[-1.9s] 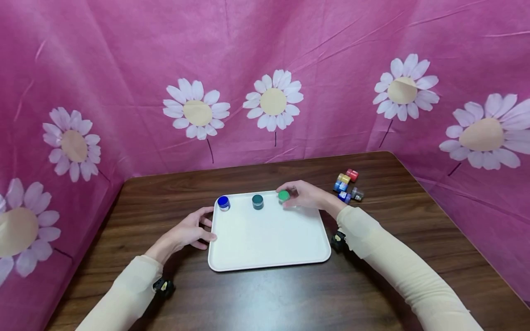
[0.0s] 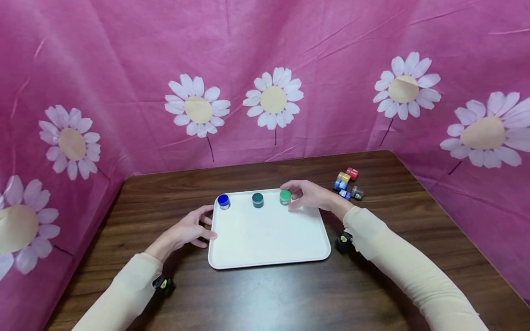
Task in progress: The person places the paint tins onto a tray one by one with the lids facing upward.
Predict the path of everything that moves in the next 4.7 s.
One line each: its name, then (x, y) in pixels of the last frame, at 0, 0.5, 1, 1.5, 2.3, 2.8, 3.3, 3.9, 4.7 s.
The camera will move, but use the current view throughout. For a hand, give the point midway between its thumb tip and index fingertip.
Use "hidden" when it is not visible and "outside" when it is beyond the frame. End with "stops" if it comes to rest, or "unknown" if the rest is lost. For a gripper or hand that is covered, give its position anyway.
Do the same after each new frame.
brown paint tin: (358, 193) (358, 193) (358, 193) (358, 193) (358, 193) (358, 193) (358, 192) (358, 192) (343, 182)
right hand: (290, 200) (322, 185) (365, 186) (365, 193) (360, 197) (360, 197) (359, 197) (361, 197) (345, 186)

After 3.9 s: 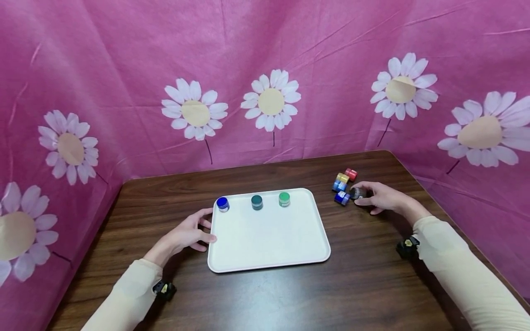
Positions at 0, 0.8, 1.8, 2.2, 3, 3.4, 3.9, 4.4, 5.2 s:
brown paint tin: (357, 193) (342, 183) (311, 190) (306, 193) (304, 196) stops
right hand: (360, 198) (344, 187) (314, 195) (308, 198) (305, 200) (305, 201) (306, 201) (306, 201) (314, 194)

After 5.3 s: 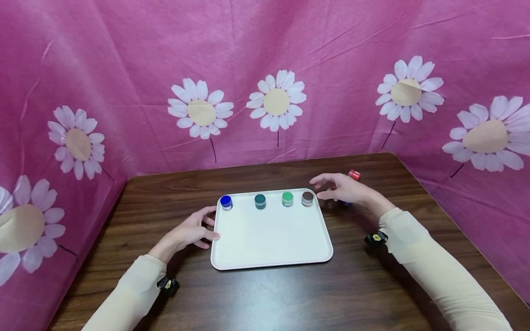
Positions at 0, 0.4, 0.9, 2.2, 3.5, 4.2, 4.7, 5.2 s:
dark blue paint tin: hidden (344, 199) (344, 199) (346, 199) (339, 194) (308, 198) (277, 208) (249, 216)
right hand: (321, 191) (339, 188) (351, 197) (347, 203) (341, 199) (308, 203) (278, 213) (250, 222)

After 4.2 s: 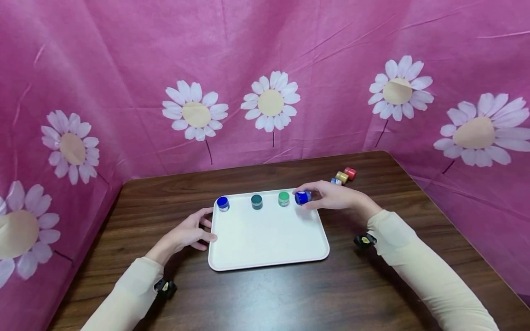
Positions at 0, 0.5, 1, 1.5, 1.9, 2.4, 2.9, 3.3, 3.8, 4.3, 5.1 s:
dark blue paint tin: (303, 197) (273, 207) (245, 216) (236, 224) (232, 230) (231, 230) (232, 228) (229, 231) (224, 239) stops
right hand: (304, 202) (274, 213) (246, 222) (236, 231) (232, 238) (232, 239) (232, 237) (231, 239) (229, 243) (229, 241) (247, 224)

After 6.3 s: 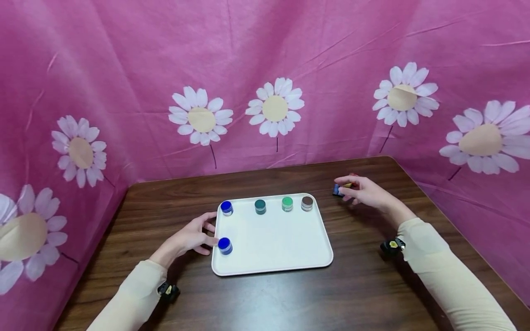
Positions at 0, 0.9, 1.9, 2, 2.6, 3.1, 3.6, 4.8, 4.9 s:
light blue paint tin: (338, 190) (338, 194) (336, 197) (336, 197) (335, 198) (333, 192) (326, 184) (282, 207) (278, 209)
right hand: (345, 186) (340, 196) (336, 201) (336, 201) (335, 202) (333, 196) (326, 189) (282, 214) (279, 216)

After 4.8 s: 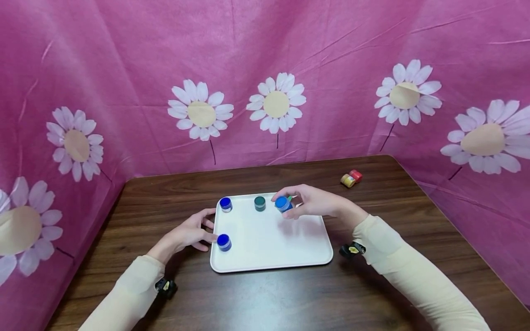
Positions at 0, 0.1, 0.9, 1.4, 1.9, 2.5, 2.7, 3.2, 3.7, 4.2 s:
light blue paint tin: (283, 204) (280, 206) (269, 222) (264, 233) (263, 235) stops
right hand: (282, 211) (280, 214) (269, 230) (265, 240) (266, 244) (263, 246) (262, 246) (263, 247) (264, 246) (274, 233)

